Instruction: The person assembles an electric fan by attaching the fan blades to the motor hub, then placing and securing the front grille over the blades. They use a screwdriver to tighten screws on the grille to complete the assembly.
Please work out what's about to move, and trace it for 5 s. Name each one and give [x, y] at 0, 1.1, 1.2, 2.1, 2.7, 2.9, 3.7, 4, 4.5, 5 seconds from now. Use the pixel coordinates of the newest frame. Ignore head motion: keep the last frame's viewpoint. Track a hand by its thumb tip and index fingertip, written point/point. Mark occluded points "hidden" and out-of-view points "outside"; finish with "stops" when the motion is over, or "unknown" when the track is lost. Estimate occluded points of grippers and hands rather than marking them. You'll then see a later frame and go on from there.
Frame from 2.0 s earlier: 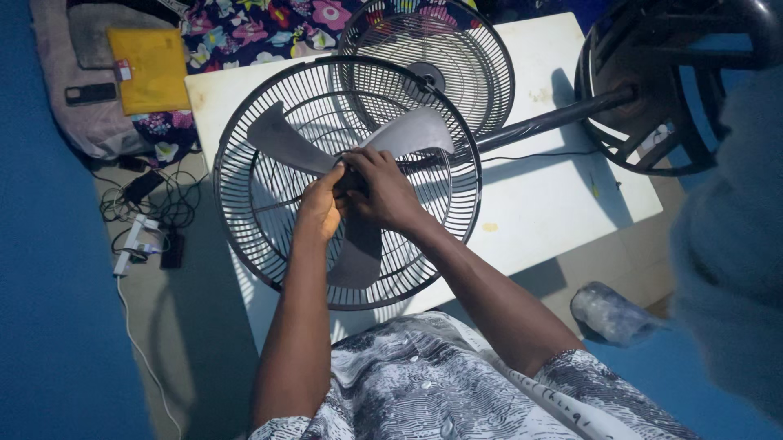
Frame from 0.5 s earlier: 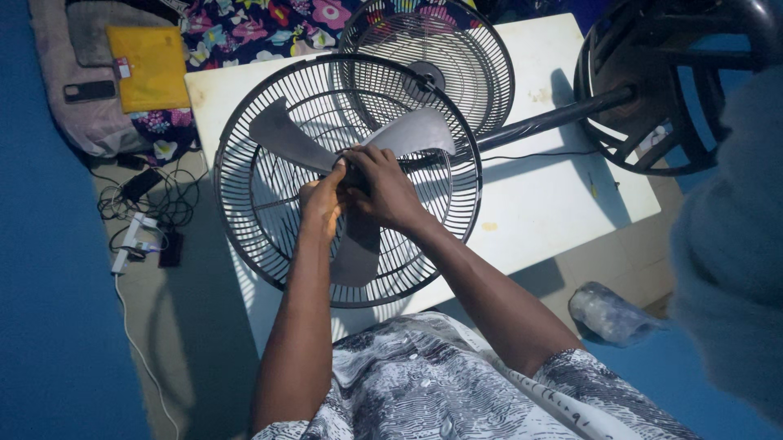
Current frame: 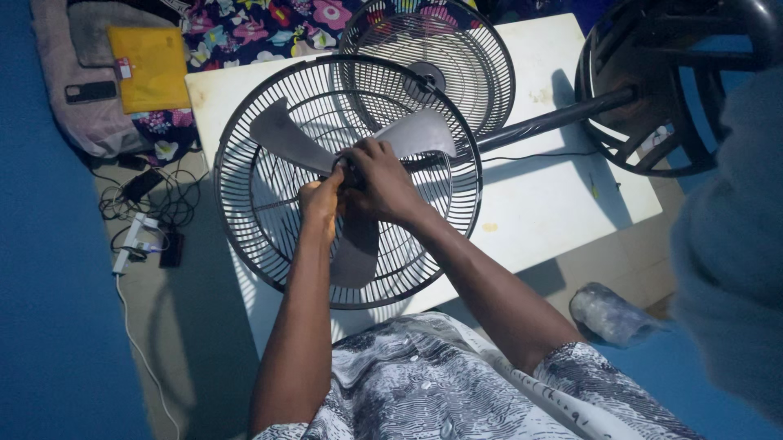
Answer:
grey three-blade fan propeller: [351, 167] [354, 164] [353, 163] [398, 193] [397, 182] [397, 183] [403, 187] [401, 185] [401, 187] [387, 182]
left hand: [340, 167]/[342, 185] [345, 172]/[322, 172] [341, 174]/[316, 167] [359, 190]/[334, 200] [358, 204]/[328, 177] [351, 201]/[329, 175] [352, 194]/[332, 173] [350, 197]/[332, 179] [361, 200]/[332, 174] [357, 217]/[316, 175]
right hand: [349, 196]/[343, 152] [384, 186]/[386, 158] [394, 191]/[393, 171] [438, 184]/[439, 164] [438, 186]/[435, 167] [440, 185]/[436, 168] [442, 179]/[443, 166] [452, 174]/[452, 162] [446, 178]/[447, 163] [444, 180]/[443, 165]

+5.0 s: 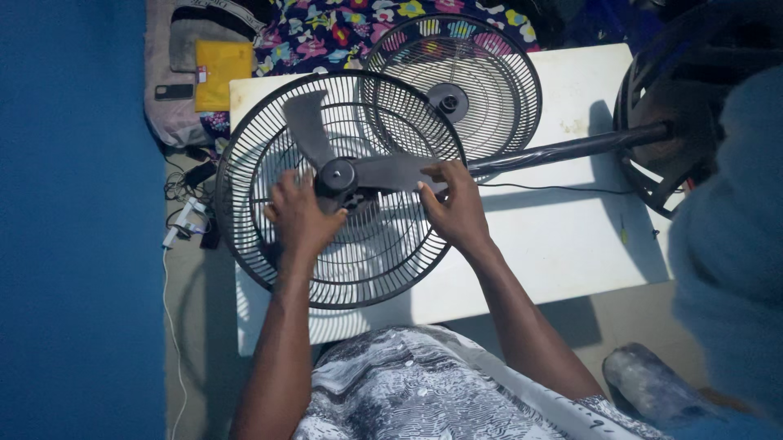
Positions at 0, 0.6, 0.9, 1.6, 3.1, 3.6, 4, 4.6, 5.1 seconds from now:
grey three-blade fan propeller: [338, 175] [345, 172] [343, 171] [346, 169] [313, 173] stops
left hand: [344, 216]/[309, 173] [310, 194]/[285, 173] [309, 191]/[287, 173] [353, 208]/[325, 170] [387, 201]/[369, 165] [402, 207]/[385, 171] [407, 202]/[389, 165] [433, 163]/[407, 121] [424, 156]/[401, 134]
right hand: [421, 184]/[423, 170] [418, 181]/[420, 167] [416, 182]/[419, 169] [415, 187]/[417, 177] [455, 196]/[460, 179] [476, 191]/[481, 177] [479, 160]/[484, 150] [460, 91]/[463, 80] [439, 113]/[436, 91]

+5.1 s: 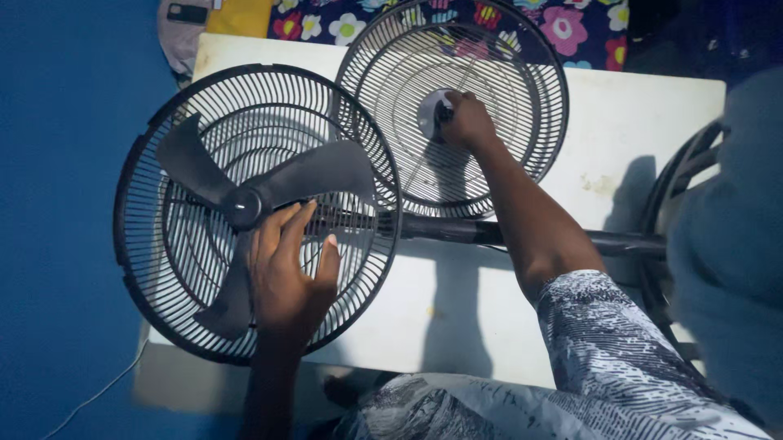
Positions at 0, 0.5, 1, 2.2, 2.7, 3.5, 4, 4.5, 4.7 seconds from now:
grey three-blade fan propeller: [242, 208] [242, 208] [242, 208] [242, 208] [242, 208] [242, 208] [281, 211] stops
small black blade cap nut: [444, 114] [454, 114] [396, 193] [232, 305] [204, 297] [201, 284] [218, 237] stops
left hand: [330, 243]/[310, 205] [319, 255]/[298, 218] [255, 306]/[231, 263] [226, 296]/[212, 259] [231, 293]/[234, 255] [245, 261]/[254, 238] [255, 239]/[251, 209] [273, 236]/[266, 201] [271, 236]/[263, 200]
right hand: [445, 125]/[448, 94] [447, 127]/[455, 113] [400, 173]/[424, 152] [261, 285]/[285, 257] [278, 272]/[279, 253] [239, 278]/[258, 257] [266, 228]/[283, 202] [264, 231]/[273, 205] [265, 232]/[272, 204]

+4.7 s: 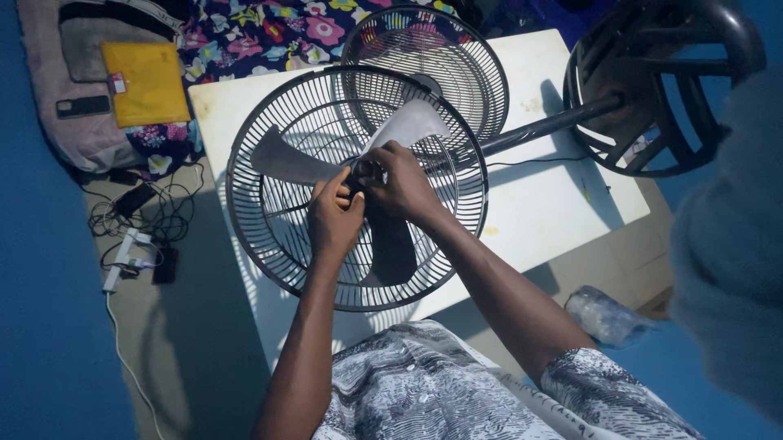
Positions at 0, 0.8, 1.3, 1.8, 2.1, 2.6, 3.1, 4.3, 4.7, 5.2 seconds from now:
left hand: [362, 195]/[346, 168] [365, 185]/[363, 153] [368, 188]/[363, 160] [377, 185]/[354, 175] [379, 193]/[355, 170] [374, 188]/[357, 176] [369, 189]/[368, 161] [376, 188]/[355, 167] [370, 182]/[355, 173] [364, 182]/[362, 168]
right hand: [366, 185]/[366, 160] [405, 197]/[397, 172] [396, 200]/[397, 177] [400, 219]/[393, 187] [398, 220]/[394, 191] [396, 218]/[395, 195] [394, 215]/[394, 196] [396, 214]/[396, 187] stops

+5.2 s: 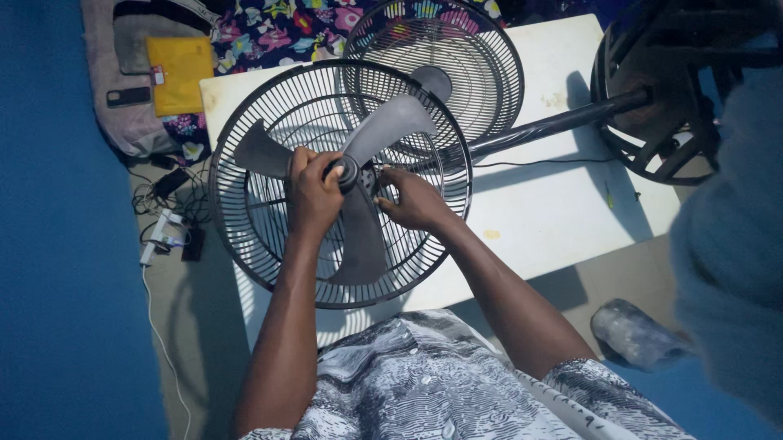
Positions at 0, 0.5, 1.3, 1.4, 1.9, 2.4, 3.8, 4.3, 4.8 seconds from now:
left hand: [341, 172]/[339, 157] [341, 174]/[342, 149] [350, 172]/[324, 164] [353, 174]/[321, 164] [352, 175]/[320, 159] [346, 177]/[315, 154] [333, 182]/[324, 157] [343, 177]/[332, 154] [346, 177]/[334, 160]

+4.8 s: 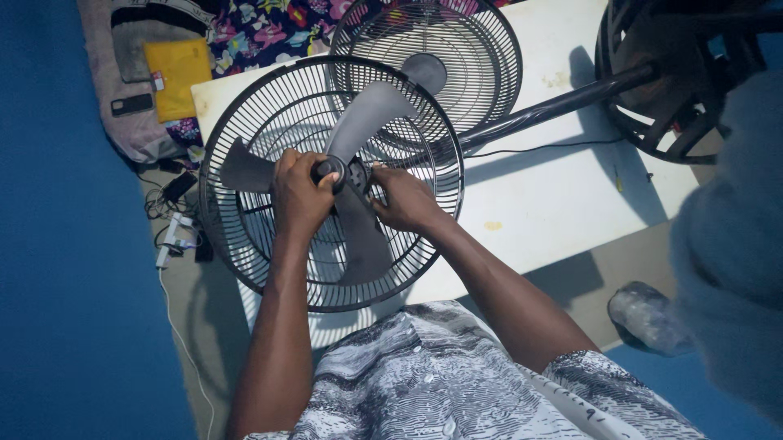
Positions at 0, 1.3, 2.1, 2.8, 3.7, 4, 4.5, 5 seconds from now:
right hand: [374, 203]/[372, 184] [380, 197]/[374, 175] [362, 205]/[378, 199] [363, 206]/[380, 182] [363, 209]/[382, 171] [357, 205]/[377, 168] [361, 200]/[380, 193] [360, 199]/[378, 195]

